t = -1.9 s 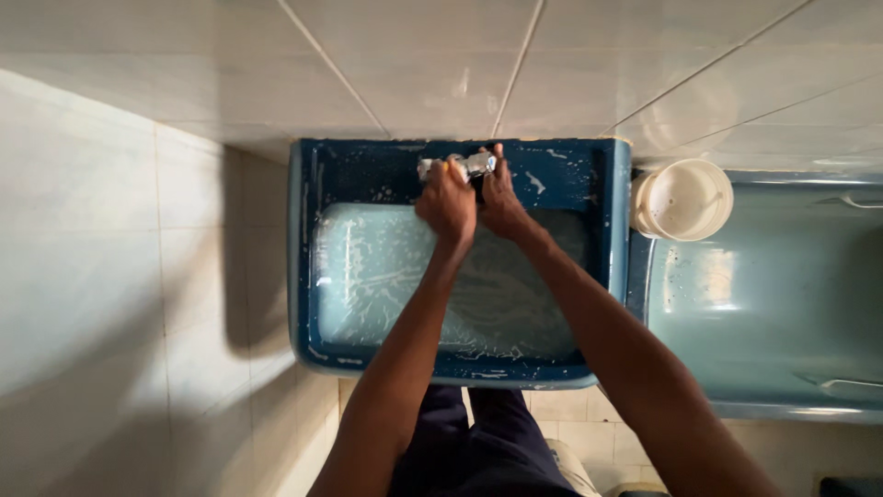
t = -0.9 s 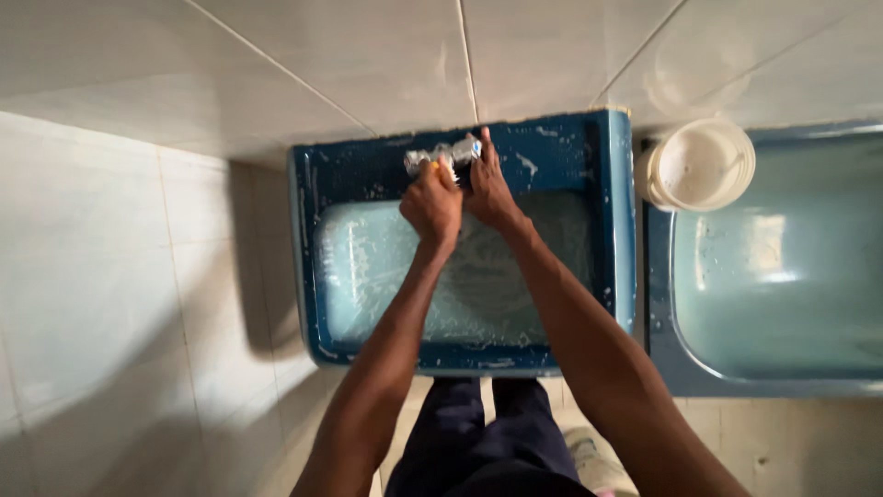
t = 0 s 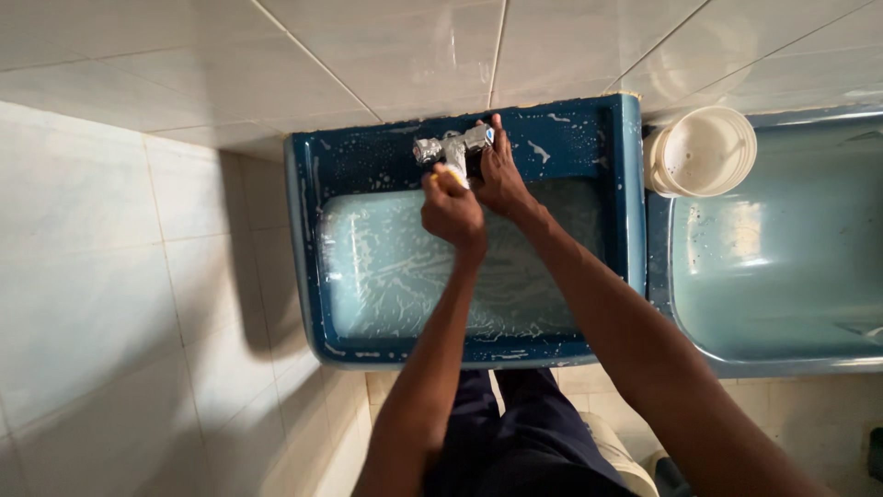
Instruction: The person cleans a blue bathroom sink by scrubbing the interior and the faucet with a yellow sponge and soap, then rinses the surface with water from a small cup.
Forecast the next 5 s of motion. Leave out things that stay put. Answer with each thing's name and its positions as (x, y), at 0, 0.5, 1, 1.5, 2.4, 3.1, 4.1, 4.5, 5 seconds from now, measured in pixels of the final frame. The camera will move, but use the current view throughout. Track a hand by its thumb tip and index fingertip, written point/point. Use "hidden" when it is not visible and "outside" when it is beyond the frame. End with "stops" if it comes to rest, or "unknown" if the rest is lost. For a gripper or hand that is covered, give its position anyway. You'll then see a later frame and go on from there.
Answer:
yellow scrub brush with white bristles: (450, 177) (464, 134) (456, 121) (492, 132) (457, 125) (472, 141) (472, 115) (486, 133) (489, 113)
left hand: (438, 162)/(443, 174) (464, 128)/(455, 145) (463, 109)/(451, 126) (500, 123)/(482, 144) (463, 120)/(451, 136) (480, 134)/(468, 148) (482, 107)/(467, 125) (493, 118)/(472, 131) (500, 112)/(480, 126)
right hand: (474, 177)/(480, 124) (463, 173)/(467, 133) (465, 173)/(473, 134) (456, 172)/(472, 128) (463, 184)/(478, 142) (459, 177)/(467, 136) (477, 147)/(476, 133) (477, 148)/(482, 145) (471, 155)/(473, 144)

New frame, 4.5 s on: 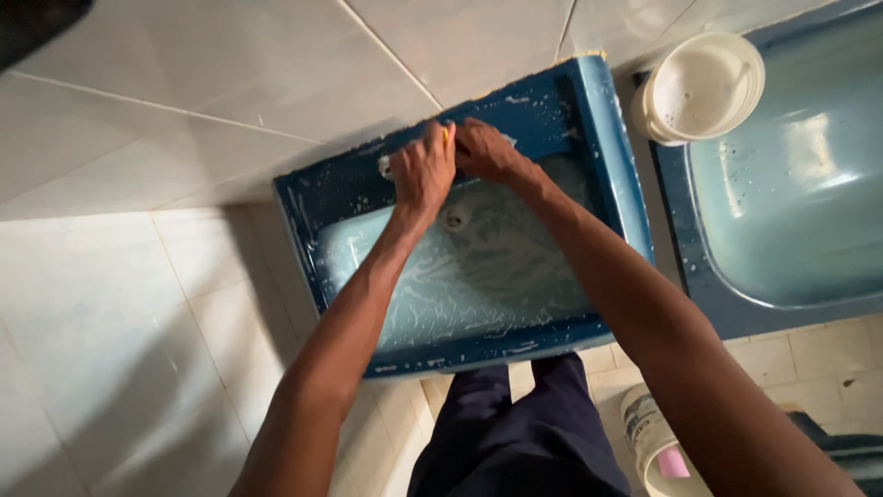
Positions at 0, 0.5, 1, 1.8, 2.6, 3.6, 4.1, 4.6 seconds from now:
yellow scrub brush with white bristles: (447, 135) (446, 115) (451, 126) (446, 124) (455, 142) (432, 136) (391, 155) (386, 163)
left hand: (450, 119)/(432, 137) (456, 111)/(440, 130) (460, 115)/(443, 134) (454, 111)/(441, 134) (466, 123)/(448, 151) (444, 123)/(425, 148) (375, 139)/(383, 156) (353, 150)/(373, 159)
right hand: (452, 149)/(458, 145) (450, 157)/(449, 145) (448, 155)/(448, 143) (447, 164)/(447, 152) (444, 168)/(446, 156) (440, 164)/(449, 150) (443, 163)/(456, 133) (443, 155)/(458, 123)

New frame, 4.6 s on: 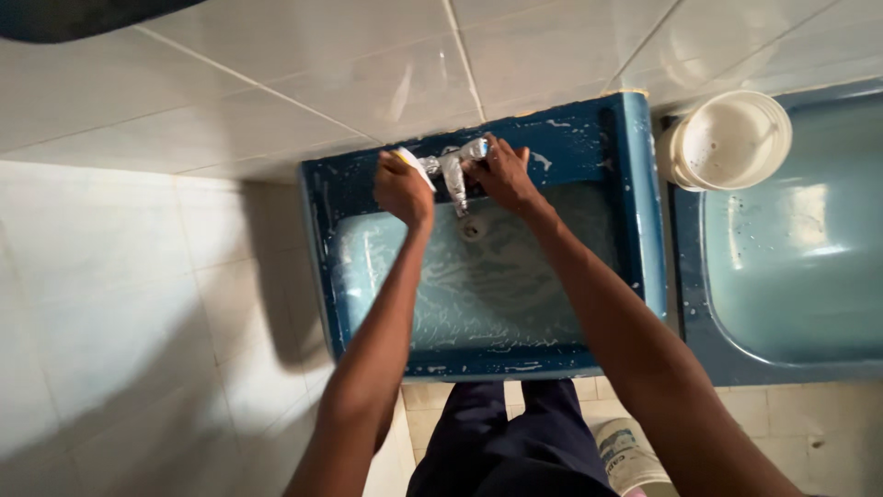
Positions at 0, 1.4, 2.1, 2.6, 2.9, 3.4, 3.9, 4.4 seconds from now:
yellow scrub brush with white bristles: (413, 167) (450, 156) (511, 272) (612, 329) (652, 330) (702, 265) (667, 127) (721, 160)
left hand: (384, 151)/(399, 161) (445, 142)/(442, 162) (507, 252)/(498, 252) (606, 329)/(596, 320) (649, 318)/(649, 321) (696, 260)/(690, 257) (665, 129)/(659, 119) (715, 159)/(712, 147)
right hand: (467, 167)/(484, 138) (465, 170)/(481, 139) (543, 277)/(532, 278) (681, 439)/(662, 422) outside outside outside (703, 463)/(684, 453)

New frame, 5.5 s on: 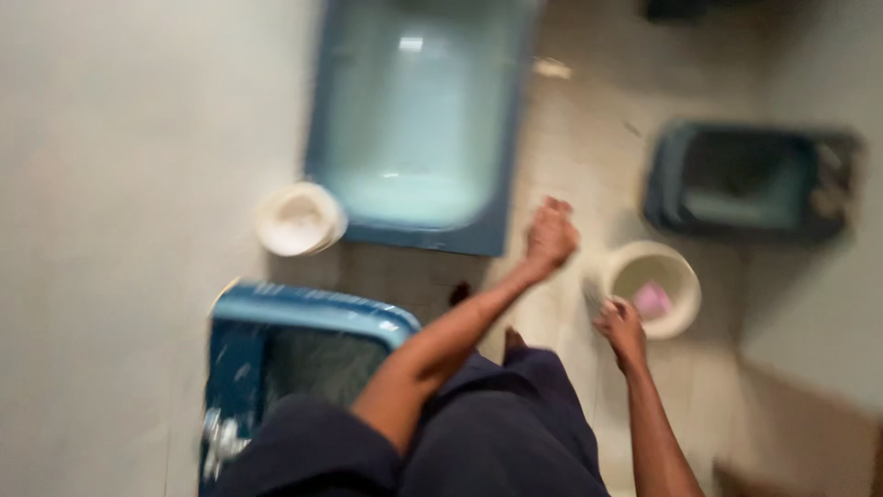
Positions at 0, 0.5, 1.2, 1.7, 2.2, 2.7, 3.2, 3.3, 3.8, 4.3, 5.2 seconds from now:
small pink plastic cup: (651, 300) (651, 300) (629, 309) (630, 308) (616, 304) (591, 299) (565, 259) (534, 271) (353, 353) (285, 425) (184, 372)
left hand: (565, 224)/(565, 209) (619, 251)/(619, 238) (616, 287)/(612, 277) (624, 282)/(620, 271) (617, 286)/(609, 293) (597, 289)/(590, 289) (573, 254)/(568, 266) (537, 265)/(539, 273) (343, 385)/(362, 389) (264, 468)/(276, 472) (152, 417)/(171, 410)
right hand: (603, 305)/(602, 302) (651, 294)/(655, 291) (646, 316)/(654, 303) (657, 309)/(650, 305) (659, 304)/(651, 295) (643, 302)/(655, 293) (619, 263)/(614, 259) (589, 263)/(586, 259) (375, 338)/(373, 337) (315, 388)/(309, 383) (190, 304)/(190, 308)

